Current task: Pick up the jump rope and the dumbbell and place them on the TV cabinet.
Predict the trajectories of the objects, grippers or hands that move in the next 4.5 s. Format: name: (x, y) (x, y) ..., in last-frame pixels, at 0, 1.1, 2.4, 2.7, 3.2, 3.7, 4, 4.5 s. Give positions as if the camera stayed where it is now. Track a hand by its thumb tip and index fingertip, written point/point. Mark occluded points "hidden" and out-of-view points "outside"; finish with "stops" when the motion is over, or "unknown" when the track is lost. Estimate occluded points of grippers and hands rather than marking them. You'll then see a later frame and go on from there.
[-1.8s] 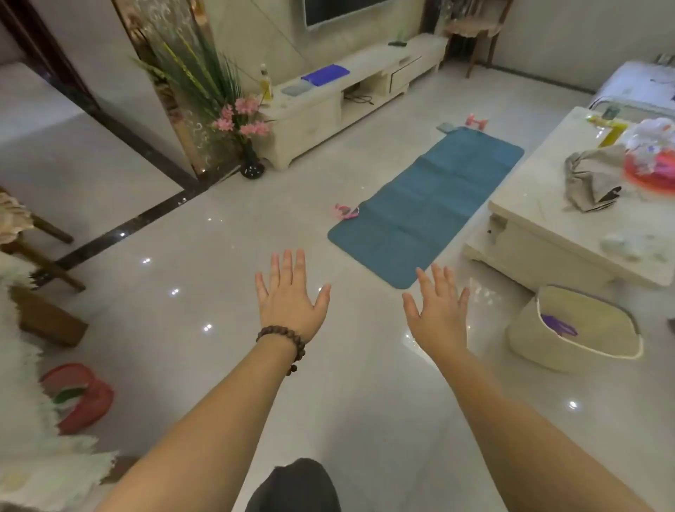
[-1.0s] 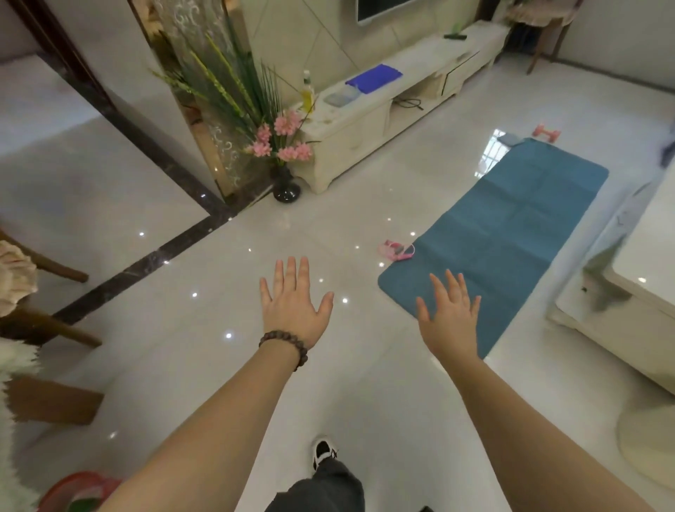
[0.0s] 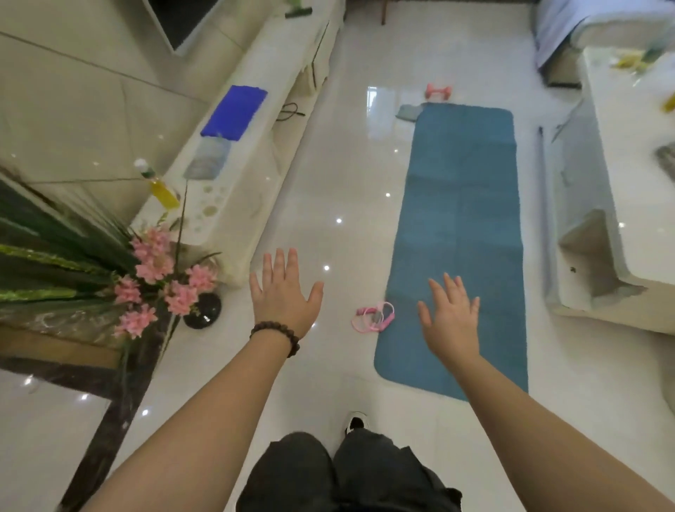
pink jump rope: (374, 318) (374, 318) (370, 306) (379, 281) (387, 180) (372, 111) (367, 64) (386, 6)
left hand: (316, 279)/(289, 246) (356, 200)/(362, 181) (360, 279)/(367, 267) (357, 254)/(362, 240) (352, 151)/(351, 129) (323, 89)/(315, 67) (325, 53)/(319, 35) outside
right hand: (421, 303)/(432, 280) (384, 264)/(400, 263) (371, 307)/(379, 308) (375, 280)/(386, 279) (386, 177)/(401, 172) (372, 108)/(385, 101) (368, 61)/(379, 56) (387, 3)/outside

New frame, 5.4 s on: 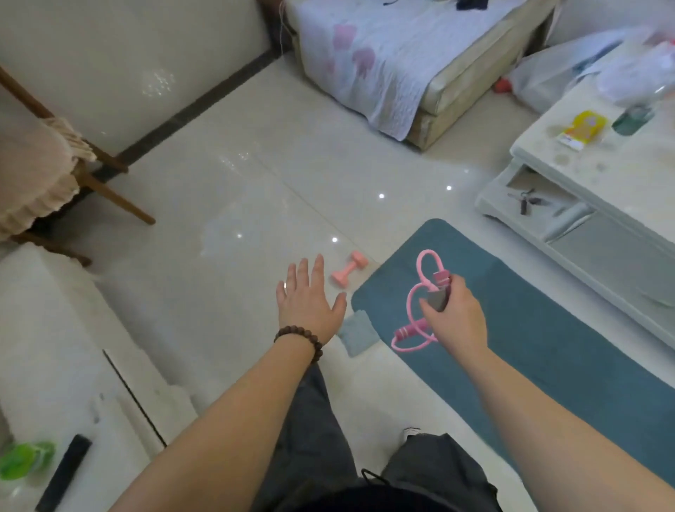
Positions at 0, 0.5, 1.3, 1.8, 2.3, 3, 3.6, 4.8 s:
pink jump rope: (423, 302) (383, 265) (379, 292) (383, 287) (367, 239) (219, 163) (6, 157) outside
pink dumbbell: (349, 270) (349, 270) (349, 270) (349, 267) (311, 222) (127, 175) outside outside
left hand: (340, 287)/(315, 251) (315, 235)/(308, 209) (355, 274)/(344, 260) (346, 272)/(346, 274) (310, 233)/(307, 231) (131, 180)/(129, 183) outside outside
right hand: (429, 297)/(433, 281) (382, 262)/(400, 258) (377, 292)/(386, 287) (382, 287)/(390, 282) (367, 239)/(375, 227) (214, 157)/(217, 140) (3, 156)/outside outside

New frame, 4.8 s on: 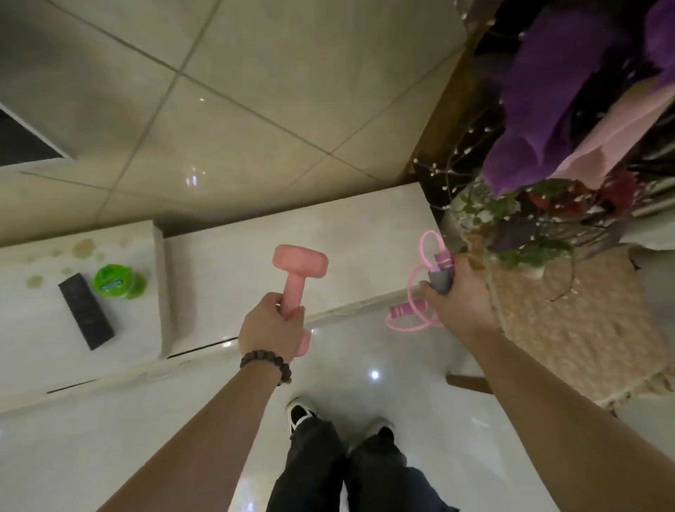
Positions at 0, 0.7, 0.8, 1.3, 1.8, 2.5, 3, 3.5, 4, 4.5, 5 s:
pink jump rope: (425, 285) (382, 210) (383, 225) (408, 250) (393, 234) (411, 225) (436, 236) (433, 230) (429, 231) (414, 196) (409, 200)
pink dumbbell: (293, 295) (330, 249) stops
left hand: (296, 305)/(290, 306) (330, 257)/(326, 260) (332, 257)/(329, 260) stops
right hand: (421, 285)/(437, 262) (376, 209)/(399, 189) (383, 210)/(403, 195) (425, 270)/(450, 270) (399, 247)/(414, 221) (421, 220)/(427, 222) (417, 237)/(424, 237) (414, 243)/(424, 232) (414, 253)/(422, 231) (411, 218)/(409, 193) (414, 222)/(401, 201)

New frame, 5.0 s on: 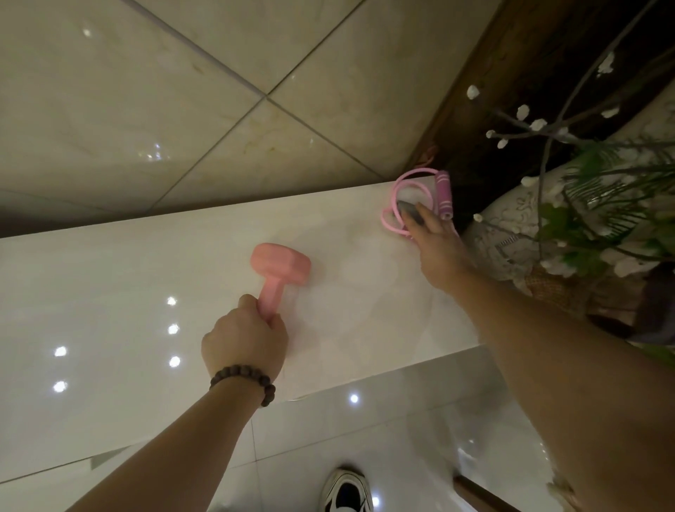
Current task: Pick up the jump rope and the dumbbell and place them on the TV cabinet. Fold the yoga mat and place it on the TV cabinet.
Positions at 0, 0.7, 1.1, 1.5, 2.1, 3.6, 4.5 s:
pink dumbbell: (271, 296) (411, 310) (427, 314) (425, 310) (446, 318) (461, 306) (461, 306)
left hand: (266, 314)/(264, 319) (392, 313)/(390, 305) (421, 314)/(399, 265) (333, 344)/(300, 290) (335, 351)/(303, 296) (302, 333)/(242, 256) unknown
right hand: (426, 243)/(405, 205) (475, 345)/(489, 300) (466, 349)/(477, 304) (414, 314)/(401, 300) (442, 337)/(429, 325) (413, 337)/(412, 290) unknown

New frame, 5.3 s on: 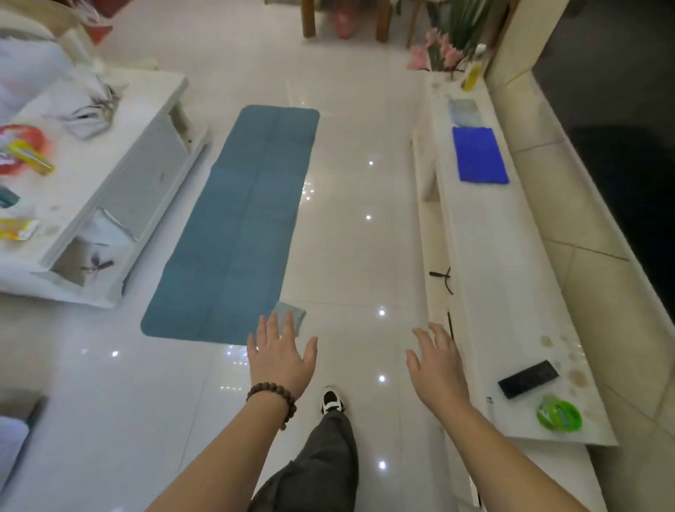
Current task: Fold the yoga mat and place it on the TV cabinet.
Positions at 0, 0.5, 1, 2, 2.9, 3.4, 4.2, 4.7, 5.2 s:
blue and green yoga mat: (241, 216) (241, 216) (241, 216) (241, 216) (241, 216) (241, 216) (249, 215) (261, 208) (272, 223)
left hand: (312, 333)/(286, 307) (301, 190)/(277, 179) (312, 116)/(289, 116) (271, 117)/(255, 128) (247, 196)/(231, 205) (244, 202)/(232, 217) (247, 200)/(231, 211) (240, 188)/(228, 184) (281, 212)/(271, 209)
right hand: (410, 347)/(415, 326) (383, 196)/(387, 186) (372, 108)/(371, 104) (297, 91)/(291, 93) (247, 179)/(241, 177) (217, 198)/(201, 192) (221, 179)/(218, 180) (250, 171)/(248, 172) (287, 187)/(284, 190)

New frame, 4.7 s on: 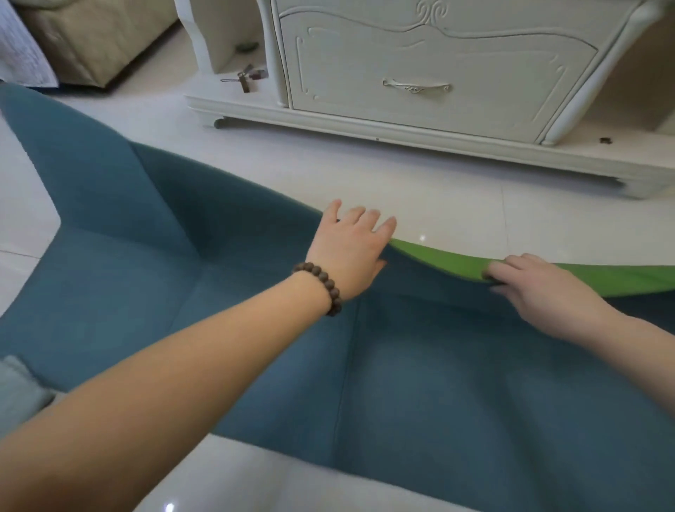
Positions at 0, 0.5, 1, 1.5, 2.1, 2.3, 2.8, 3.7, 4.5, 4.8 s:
blue and green yoga mat: (395, 338) (372, 373) (360, 374) (364, 367) (354, 338) (345, 338) (290, 324) (237, 314) (270, 328) (330, 339)
left hand: (383, 254)/(389, 213) (332, 412)/(351, 374) (331, 392)/(325, 332) (335, 386)/(329, 331) (321, 353)/(307, 305) (253, 348)/(232, 297) (138, 318)/(111, 285) (58, 285)/(40, 269) (187, 273)/(181, 247) (270, 265)/(268, 232)
right hand: (492, 285)/(491, 282) (452, 451)/(441, 430) (414, 366)/(412, 335) (411, 307)/(427, 301) (372, 330)/(369, 288) (346, 332)/(341, 289) (294, 292)/(307, 256) (271, 252)/(286, 247) (299, 282)/(311, 260) (381, 315)/(387, 285)

